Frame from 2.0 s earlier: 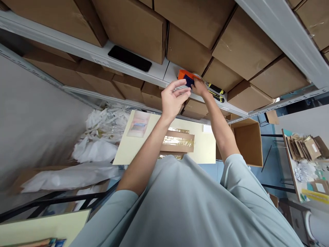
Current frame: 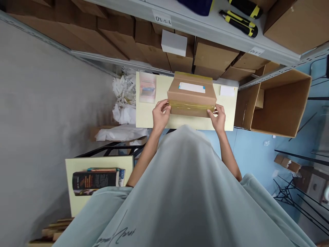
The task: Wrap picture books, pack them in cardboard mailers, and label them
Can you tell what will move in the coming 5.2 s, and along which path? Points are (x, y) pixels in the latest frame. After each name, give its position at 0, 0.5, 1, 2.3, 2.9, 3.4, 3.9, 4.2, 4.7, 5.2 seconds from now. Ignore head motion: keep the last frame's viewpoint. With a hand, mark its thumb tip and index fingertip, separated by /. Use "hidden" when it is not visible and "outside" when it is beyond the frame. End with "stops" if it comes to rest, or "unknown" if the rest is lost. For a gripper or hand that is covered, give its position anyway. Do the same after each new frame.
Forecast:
small cardboard mailer box: (192, 96) (186, 104) (183, 97) (186, 97) (188, 94) (186, 94) (184, 93) (184, 95) (185, 95) (205, 87)
picture book in foam sleeve: (148, 88) (148, 88) (148, 88) (148, 88) (148, 88) (148, 88) (148, 88) (148, 88) (140, 76) (186, 86)
left hand: (170, 106)/(168, 100) (168, 114)/(169, 113) (158, 92)/(166, 93) (156, 104)/(154, 101) (158, 101)/(158, 98) (146, 95)/(145, 94) (150, 92)/(142, 86) (149, 94)/(139, 87) (144, 82)/(132, 78) (184, 94)/(174, 89)
right hand: (207, 110)/(210, 104) (197, 116)/(202, 116) (212, 99)/(206, 97) (213, 110)/(213, 113) (215, 106)/(214, 109) (209, 99)/(211, 100) (198, 106)/(199, 108) (200, 108)/(200, 110) (197, 98)/(196, 101) (194, 94)/(191, 91)

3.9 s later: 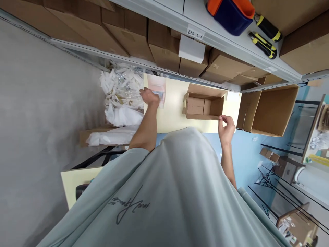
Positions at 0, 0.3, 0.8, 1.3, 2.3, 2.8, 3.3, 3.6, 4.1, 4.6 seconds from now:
small cardboard mailer box: (205, 104) (205, 105) (208, 106) (230, 102) (205, 106) (203, 103) (205, 104) (206, 103) (205, 103) (205, 106)
picture book in foam sleeve: (157, 91) (157, 92) (163, 85) (220, 103) (218, 97) (207, 109) (209, 111) (209, 111) hidden hidden
left hand: (159, 95)/(151, 89) (158, 97)/(147, 90) (165, 91)/(154, 87) (216, 110)/(202, 102) (205, 102)/(203, 100) (199, 110)/(199, 106) (200, 111)/(201, 102) (197, 118)/(188, 104) (204, 106)/(194, 87) (198, 109)/(197, 104)
right hand: (221, 117)/(219, 118) (222, 119)/(220, 120) (222, 111)/(218, 112) (224, 110)/(215, 104) (213, 113)/(216, 106) (214, 116)/(218, 106) (216, 119)/(221, 105) (211, 123)/(216, 107) (212, 110)/(221, 96) (213, 111)/(217, 103)

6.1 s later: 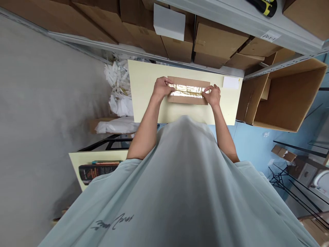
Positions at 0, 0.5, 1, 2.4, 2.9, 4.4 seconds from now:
orange and blue tape dispenser: outside outside outside (178, 59) (178, 94) (185, 97)
small cardboard mailer box: (189, 91) (189, 91) (187, 96) (165, 92) stops
left hand: (174, 91)/(171, 84) (174, 92)/(172, 84) (172, 95)/(173, 88) (164, 91)/(164, 78) (167, 108)/(169, 105) (159, 89)/(159, 93)
right hand: (203, 94)/(205, 92) (204, 95)/(205, 93) (201, 98)/(203, 97) (171, 74)/(179, 64) (169, 108)/(176, 97) (187, 106)/(194, 100)

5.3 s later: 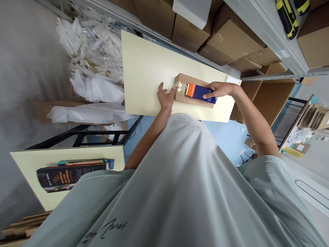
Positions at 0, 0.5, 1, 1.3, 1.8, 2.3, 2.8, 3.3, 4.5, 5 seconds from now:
orange and blue tape dispenser: (201, 93) (202, 95) (234, 101) (228, 101) (223, 99) (243, 40) outside hidden hidden hidden
small cardboard mailer box: (194, 91) (197, 92) (197, 91) (196, 91) (193, 91) (213, 99) (213, 99) (208, 96) (202, 95) (206, 97)
left hand: (173, 85)/(169, 85) (177, 85)/(175, 84) (176, 84)/(174, 83) (178, 81)/(174, 84) (174, 84)/(172, 82) (233, 62)/(245, 47) (234, 46)/(243, 20) (184, 89)/(171, 77) (187, 90)/(177, 83) (205, 102)/(201, 94)
right hand: (200, 102)/(205, 100) (200, 102)/(205, 100) (233, 103)/(236, 103) (225, 107)/(229, 105) (221, 105)/(221, 101) (241, 61)/(240, 49) outside (220, 85)/(226, 74) (212, 97)/(213, 89) (202, 100)/(198, 93)

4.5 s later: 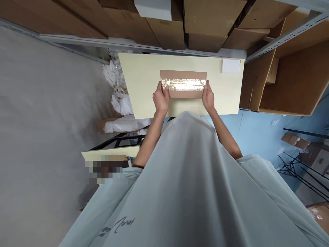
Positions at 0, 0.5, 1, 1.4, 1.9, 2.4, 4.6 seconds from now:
small cardboard mailer box: (184, 84) (183, 84) (183, 83) (184, 84) (182, 69) (181, 79) (175, 81)
left hand: (169, 84)/(165, 81) (189, 91)/(186, 84) (189, 89)/(186, 84) (172, 82)/(166, 80) (160, 82)/(157, 75) (162, 97)/(160, 94) (217, 72)/(217, 69)
right hand: (203, 85)/(206, 77) (189, 90)/(185, 85) (186, 89)/(185, 81) (202, 85)/(201, 79) (204, 83)/(204, 78) (202, 97)/(200, 93) (234, 69)/(233, 70)

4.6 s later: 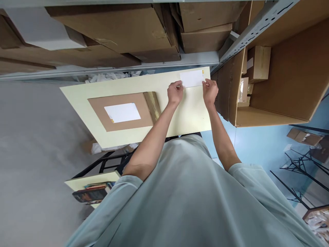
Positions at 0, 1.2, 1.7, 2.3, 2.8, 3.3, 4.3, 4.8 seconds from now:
white shipping label with yellow corner: (192, 78) (194, 78) (194, 77) (213, 77) (212, 77) (213, 79) (166, 115) (109, 151)
left hand: (183, 86)/(182, 83) (186, 80)/(184, 83) (186, 82)/(184, 83) (209, 84)/(205, 76) (209, 85)/(206, 76) (206, 85)/(205, 75) (169, 127)/(168, 131) (96, 166)/(113, 162)
right hand: (203, 80)/(204, 80) (203, 80)/(202, 81) (183, 77)/(186, 77) (224, 70)/(222, 73) (224, 72)/(222, 73) (226, 75)/(224, 77) (168, 129)/(168, 128) (102, 166)/(132, 151)

